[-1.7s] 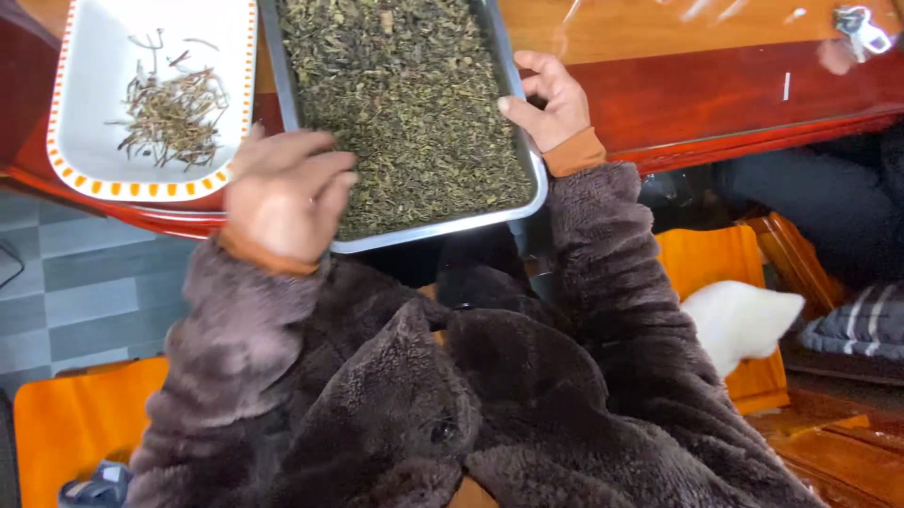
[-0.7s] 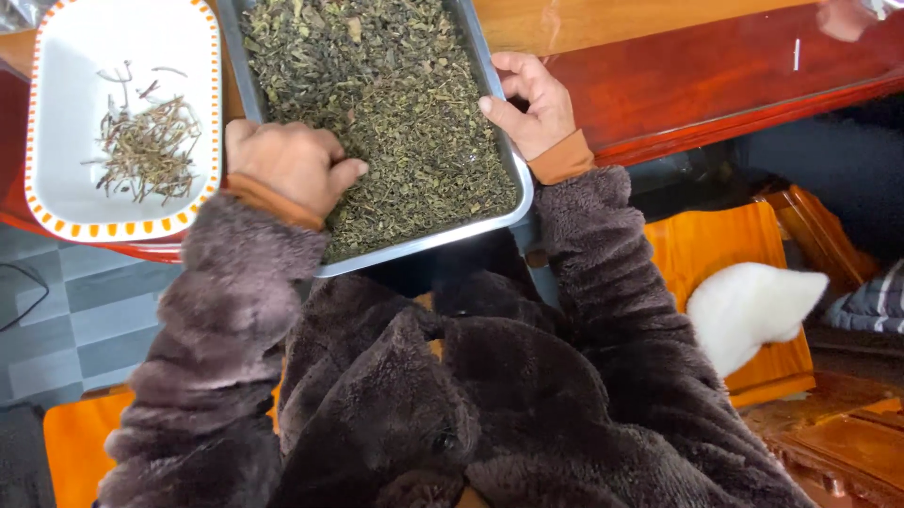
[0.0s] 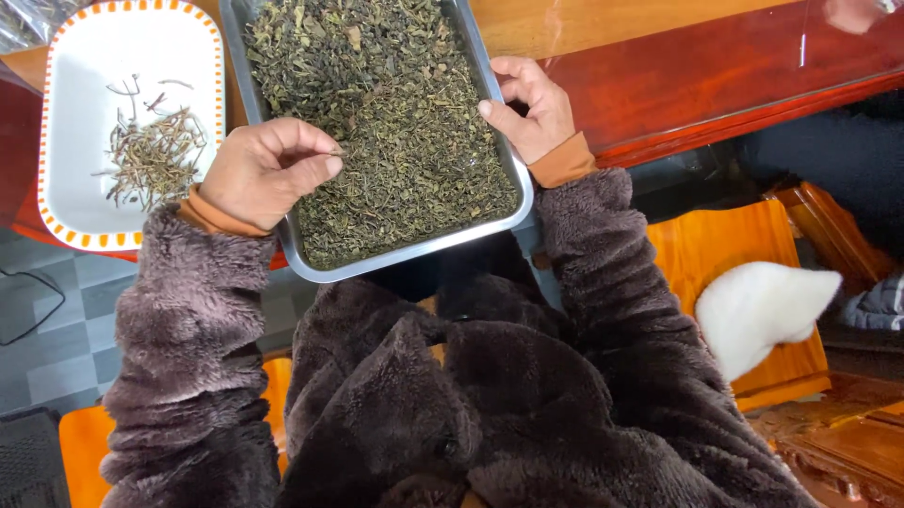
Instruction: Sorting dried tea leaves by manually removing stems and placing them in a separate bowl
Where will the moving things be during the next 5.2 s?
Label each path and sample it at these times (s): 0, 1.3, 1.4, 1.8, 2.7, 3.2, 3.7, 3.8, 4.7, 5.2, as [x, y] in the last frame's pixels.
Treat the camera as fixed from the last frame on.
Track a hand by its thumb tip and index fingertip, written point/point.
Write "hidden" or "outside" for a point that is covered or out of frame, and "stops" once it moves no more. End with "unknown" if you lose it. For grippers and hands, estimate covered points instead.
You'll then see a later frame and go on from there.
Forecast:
small bunch of tea stems: [336, 151] hidden hidden hidden hidden hidden [305, 174] [302, 173] hidden hidden
left hand: [341, 164]/[339, 155] [362, 195]/[371, 196] [365, 199]/[371, 207] [379, 194]/[373, 197] [389, 181]/[385, 183] [389, 201]/[382, 204] [319, 148]/[329, 153] [301, 154]/[319, 151] [367, 215]/[372, 211] [356, 176]/[360, 179]

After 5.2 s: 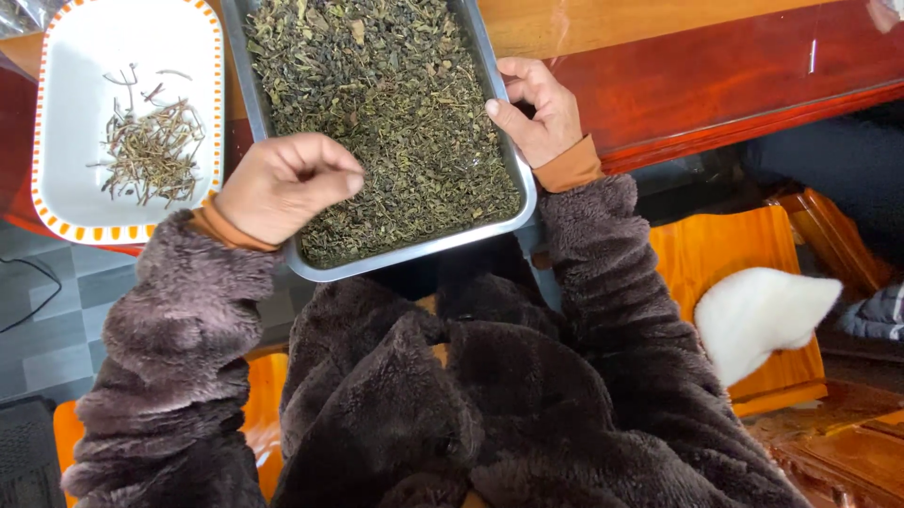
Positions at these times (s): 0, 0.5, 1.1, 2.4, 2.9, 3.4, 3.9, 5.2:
small bunch of tea stems: hidden hidden hidden hidden hidden [272, 203] [249, 213] [250, 220]
left hand: [359, 177]/[363, 179] [418, 183]/[425, 180] [391, 178]/[400, 176] [368, 206]/[360, 188] [396, 190]/[381, 177] [258, 174]/[254, 187] [238, 185]/[234, 164] [253, 189]/[254, 160]
right hand: [488, 103]/[495, 67] [492, 104]/[500, 67] [491, 102]/[499, 67] [455, 142]/[460, 154] [401, 192]/[404, 195] [438, 165]/[419, 173] [485, 157]/[461, 167] [402, 166]/[413, 178]

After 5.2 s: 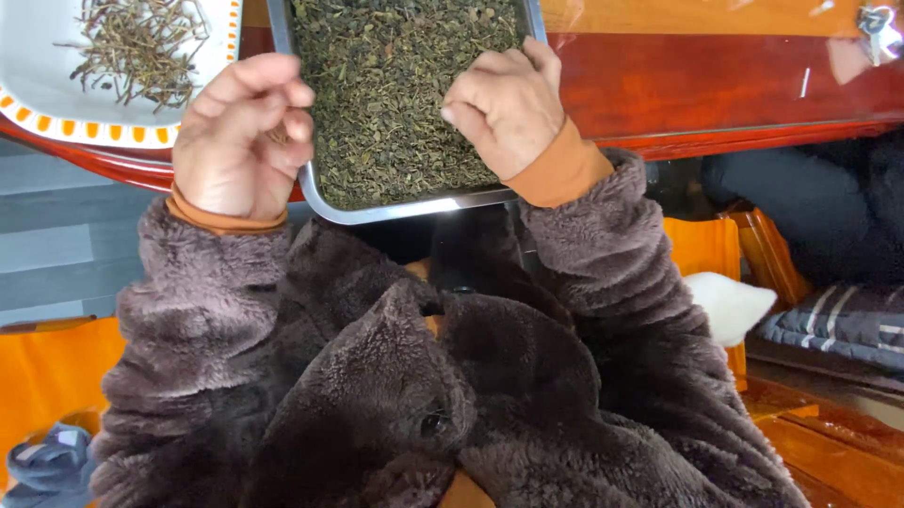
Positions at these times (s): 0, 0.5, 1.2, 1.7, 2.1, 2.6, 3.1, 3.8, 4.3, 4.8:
small bunch of tea stems: [275, 137] hidden hidden [345, 127] hidden hidden hidden hidden hidden hidden
left hand: [284, 101]/[291, 66] [384, 143]/[366, 144] [383, 137]/[377, 142] [364, 98]/[369, 99] [397, 118]/[409, 88] [416, 111]/[434, 94] [403, 106]/[405, 106] [393, 89]/[400, 109] [478, 129]/[471, 138] [467, 132]/[472, 134]
right hand: [445, 108]/[455, 123] [477, 124]/[482, 119] [464, 121]/[460, 127] [439, 117]/[449, 132] [462, 96]/[462, 91] [472, 90]/[464, 78] [479, 102]/[493, 76] [528, 131]/[523, 114] [535, 127]/[527, 115] [536, 126]/[525, 117]

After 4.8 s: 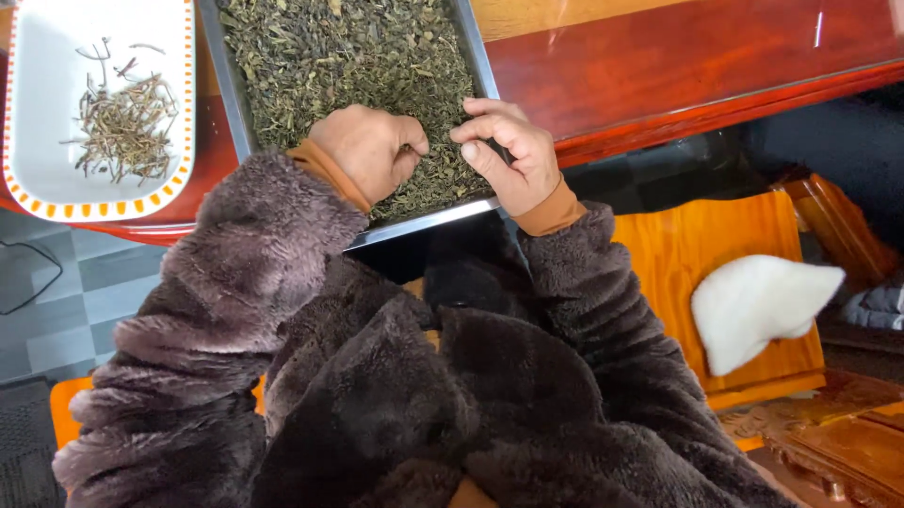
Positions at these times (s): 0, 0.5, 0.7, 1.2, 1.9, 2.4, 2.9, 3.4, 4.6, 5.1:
left hand: [414, 157]/[420, 158] [415, 158]/[413, 160] [406, 159]/[409, 155] [380, 161]/[366, 164] [124, 68]/[87, 60] [309, 153]/[312, 168] [363, 171]/[359, 173] [299, 156]/[308, 160] [349, 135]/[347, 136] [359, 160]/[369, 133]
right hand: [463, 144]/[455, 136] [462, 147]/[455, 136] [519, 174]/[562, 80] [513, 84]/[515, 54] [471, 109]/[473, 85] stops

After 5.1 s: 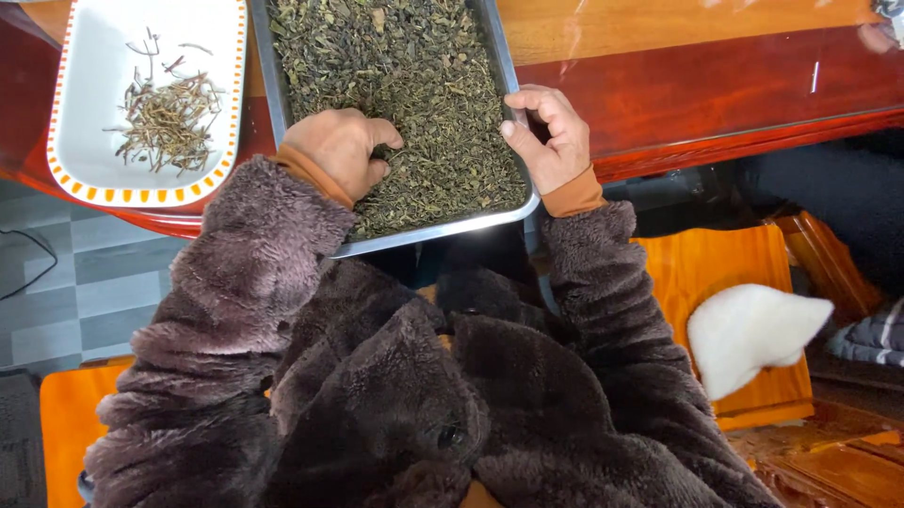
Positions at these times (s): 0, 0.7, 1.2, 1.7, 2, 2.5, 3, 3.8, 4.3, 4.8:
small bunch of tea stems: hidden hidden hidden hidden [381, 138] [363, 120] hidden hidden [339, 153] hidden
left hand: [389, 164]/[399, 140] [380, 163]/[379, 168] [375, 166]/[376, 166] [383, 144]/[369, 156] [386, 150]/[383, 139] [372, 124]/[391, 102] [425, 160]/[421, 145] [347, 151]/[354, 155] [341, 153]/[343, 156] [365, 166]/[356, 169]

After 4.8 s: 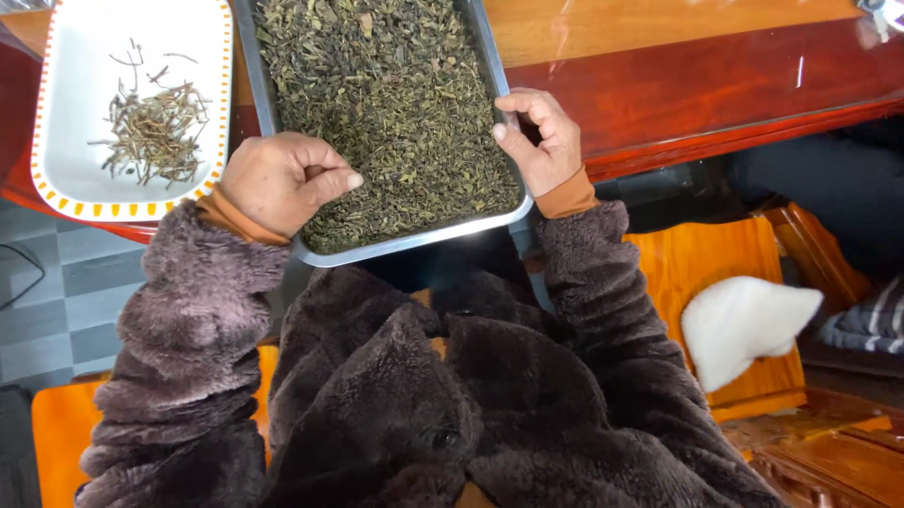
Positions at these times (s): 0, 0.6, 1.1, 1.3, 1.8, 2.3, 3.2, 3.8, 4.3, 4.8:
small bunch of tea stems: hidden hidden hidden hidden hidden hidden hidden [342, 144] [278, 134] hidden
left hand: [359, 177]/[350, 179] [379, 180]/[384, 177] [385, 180]/[384, 177] [365, 182]/[363, 181] [359, 150]/[361, 166] [359, 169]/[362, 178] [364, 164]/[360, 174] [351, 149]/[343, 150] [290, 119]/[299, 98] [338, 155]/[333, 135]

